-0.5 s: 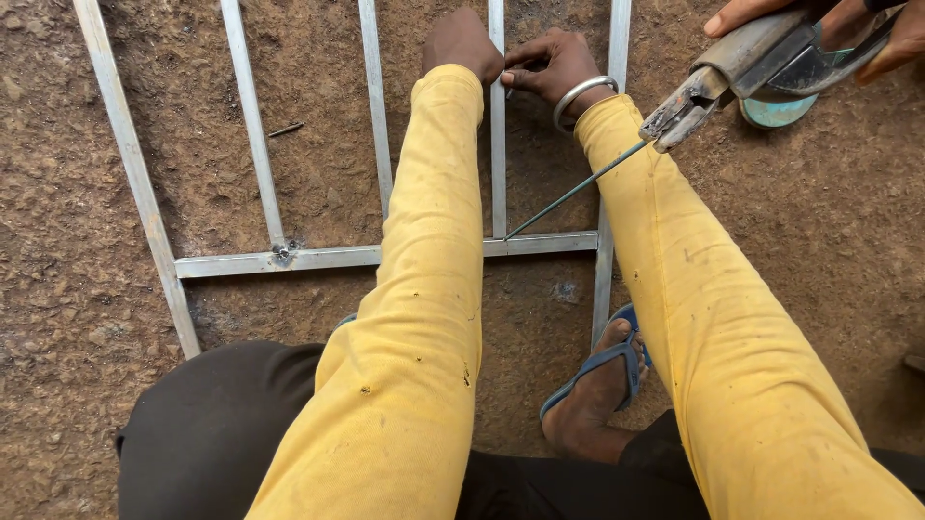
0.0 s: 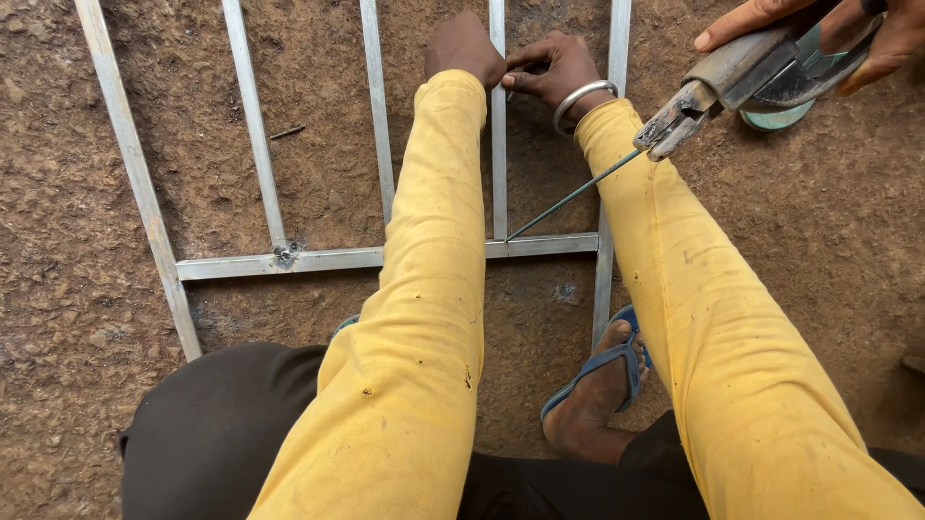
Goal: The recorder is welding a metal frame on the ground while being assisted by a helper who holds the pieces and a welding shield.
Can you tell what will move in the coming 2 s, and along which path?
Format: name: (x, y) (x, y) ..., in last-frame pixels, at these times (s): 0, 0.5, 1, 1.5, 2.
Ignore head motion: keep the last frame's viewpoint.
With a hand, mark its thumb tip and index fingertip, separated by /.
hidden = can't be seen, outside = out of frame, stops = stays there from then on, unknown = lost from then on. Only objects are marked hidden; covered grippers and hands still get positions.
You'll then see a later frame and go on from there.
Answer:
left hand: (496, 57)/(474, 51) (494, 56)/(475, 50) (493, 64)/(477, 60) (500, 94)/(480, 82) (499, 102)/(486, 88)
right hand: (504, 83)/(507, 64) (504, 81)/(506, 61) (504, 90)/(507, 70) (507, 111)/(507, 90) (514, 121)/(511, 102)

